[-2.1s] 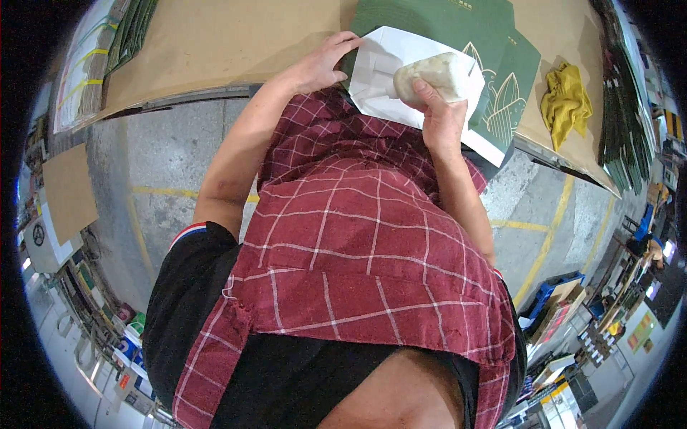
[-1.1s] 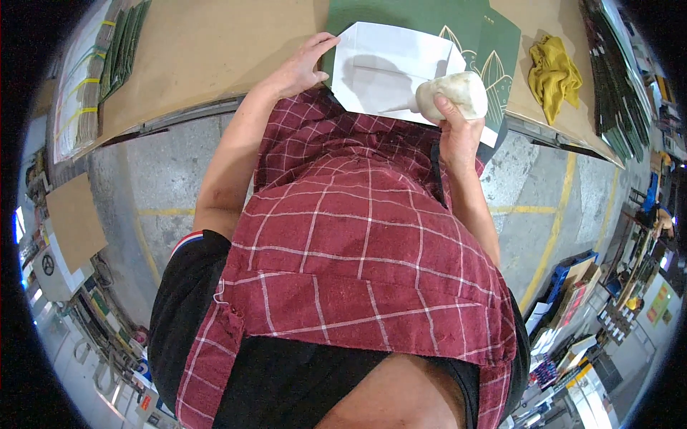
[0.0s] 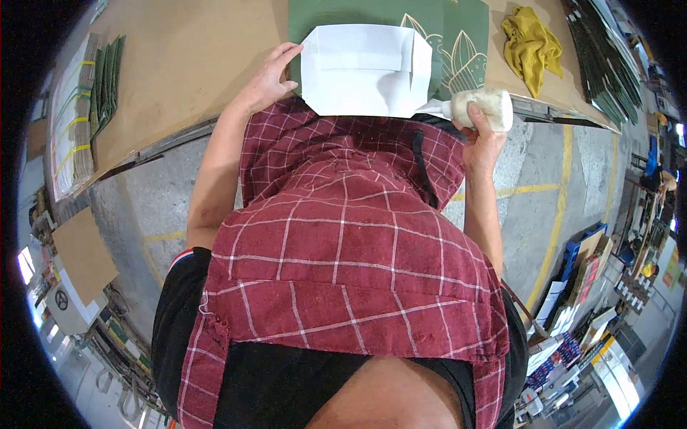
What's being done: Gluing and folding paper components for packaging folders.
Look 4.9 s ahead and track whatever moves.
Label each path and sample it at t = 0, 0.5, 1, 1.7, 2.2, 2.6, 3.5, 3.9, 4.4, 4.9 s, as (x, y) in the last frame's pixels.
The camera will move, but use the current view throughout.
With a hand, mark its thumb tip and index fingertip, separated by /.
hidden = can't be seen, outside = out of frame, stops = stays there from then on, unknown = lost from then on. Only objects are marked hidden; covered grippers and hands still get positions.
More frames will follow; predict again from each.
white glue squeeze bottle: (479, 110) (493, 110) (478, 112) (490, 106) (447, 103) (426, 96) (419, 93) (370, 80) (361, 68) (432, 69)
right hand: (474, 106)/(485, 95) (490, 105)/(500, 97) (476, 108)/(485, 98) (488, 101)/(497, 94) (443, 102)/(452, 90) (426, 94)/(430, 81) (415, 95)/(427, 80) (368, 86)/(384, 68) (358, 73)/(372, 57) (441, 67)/(436, 55)

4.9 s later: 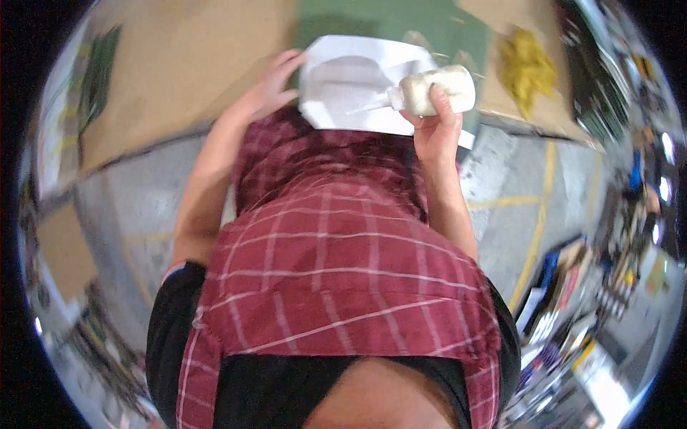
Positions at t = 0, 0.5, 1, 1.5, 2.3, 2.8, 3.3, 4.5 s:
white glue squeeze bottle: (435, 92) (515, 83) (513, 89) stops
green paper bag with gold leaf print: (376, 27) (376, 35) (371, 34) (370, 38) (366, 40) (370, 38) (372, 42) (303, 8)
left hand: (294, 94)/(306, 56) (293, 97)/(300, 48) (290, 99)/(309, 63) (294, 130)/(308, 85) (296, 110)/(302, 85) (329, 82)/(324, 57) (382, 99)/(388, 62) (219, 44)/(204, 23)
right hand: (442, 89)/(436, 75) (498, 84)/(519, 72) (432, 93)/(428, 79) (432, 125)/(416, 92) (422, 123)/(416, 95) (403, 94)/(419, 88) (405, 93)/(417, 82) (370, 56)/(382, 37)

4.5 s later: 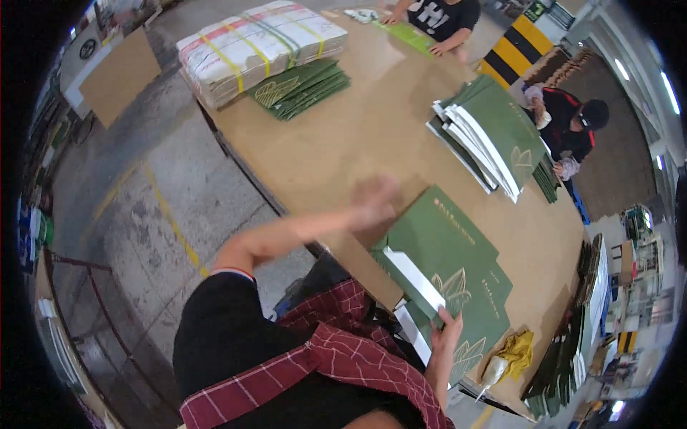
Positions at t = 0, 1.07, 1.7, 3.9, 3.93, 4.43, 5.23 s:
green paper bag with gold leaf print: (438, 252) (281, 88) (294, 84) stops
green paper bag with gold leaf print: (483, 316) (483, 316) (448, 328) (454, 313) (454, 314) (438, 311) (436, 310)
left hand: (377, 210)/(386, 186) (285, 114)/(296, 95) (374, 236)/(389, 213) (416, 311)/(411, 295) (416, 312)/(411, 297) (401, 303)/(400, 287) (409, 308)/(425, 294)
right hand: (438, 309)/(452, 299) (279, 119)/(274, 121) (483, 254)/(490, 251) (421, 280)/(433, 282) (421, 282)/(433, 283) (430, 248)/(437, 251) (434, 244)/(442, 248)

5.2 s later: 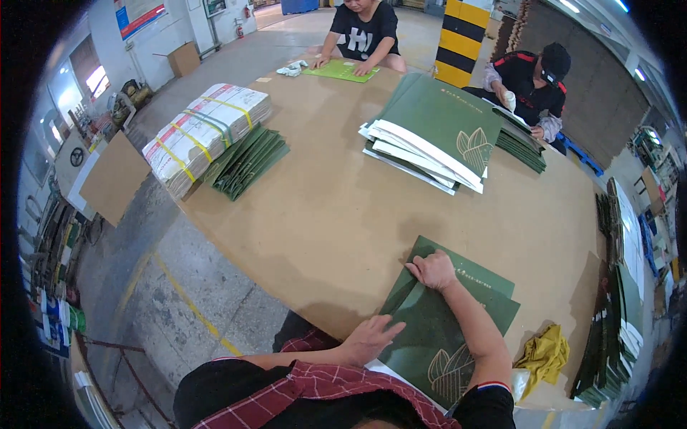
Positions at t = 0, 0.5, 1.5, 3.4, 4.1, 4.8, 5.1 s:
green paper bag with gold leaf print: (442, 332) (440, 343) (411, 315) (422, 319) (419, 314) (416, 327) (416, 329)
left hand: (391, 342)/(403, 324) (408, 357)/(422, 334) (386, 341)/(395, 315) (378, 334)/(391, 313) (378, 336)/(393, 316) (352, 348)/(376, 337) (338, 337)/(361, 339)
right hand: (409, 267)/(421, 268) (409, 252)/(420, 233) (479, 267)/(480, 277) (450, 347)/(456, 353) (436, 321)/(453, 304) (437, 400)/(430, 379) (446, 387)/(439, 374)

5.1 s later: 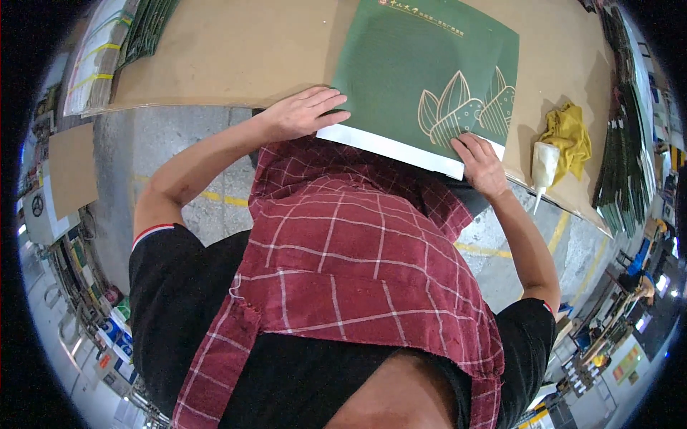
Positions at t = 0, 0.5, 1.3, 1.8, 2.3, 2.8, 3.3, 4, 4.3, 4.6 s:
green paper bag with gold leaf print: (410, 84) (414, 77) (416, 57) (419, 48) (429, 52) (436, 57) (439, 52) (442, 59) (443, 61) (447, 69)
left hand: (318, 119)/(345, 110) (337, 122)/(348, 96) (444, 113)/(455, 86) (364, 97)/(398, 75) (358, 64)/(371, 37) (346, 78)/(341, 73) (336, 85)/(341, 81) (342, 94)/(357, 84) (349, 91)/(358, 80) (350, 99)/(355, 88)
right hand: (466, 160)/(454, 142) (465, 158)/(462, 138) (453, 117)/(467, 113) (424, 91)/(438, 69) (397, 74)/(409, 55) (361, 82)/(367, 80) (357, 90)/(365, 77) (360, 94)/(366, 81) (370, 87)/(369, 73) (372, 90)/(369, 72)

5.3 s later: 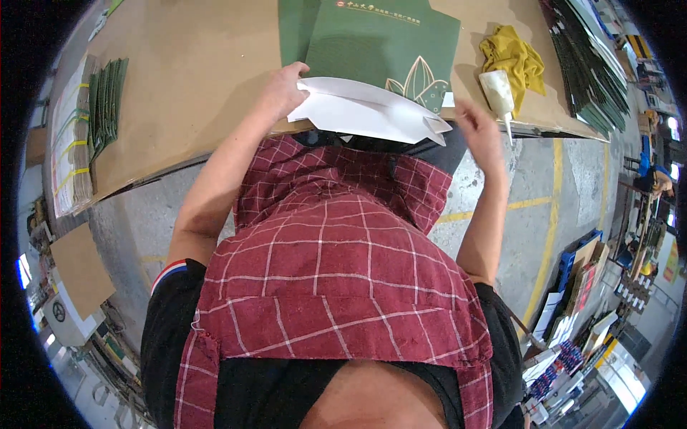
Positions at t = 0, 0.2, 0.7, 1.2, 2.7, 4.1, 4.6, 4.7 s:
green paper bag with gold leaf print: (378, 59) (370, 55) (355, 51) (357, 57) (351, 49) (362, 49) stops
left hand: (302, 88)/(306, 73) (292, 90)/(295, 74) (274, 89)/(281, 76) (275, 91)/(278, 75) (402, 113)/(407, 101) (273, 105)/(267, 74) (284, 81)/(275, 60) (297, 89)/(281, 64)
right hand: (455, 113)/(451, 96) (429, 126)/(425, 109) (420, 110)/(426, 104) (420, 110)/(423, 107) (420, 103)/(419, 101) (404, 98)/(410, 81) (398, 90)/(415, 72) (397, 91)/(415, 72)

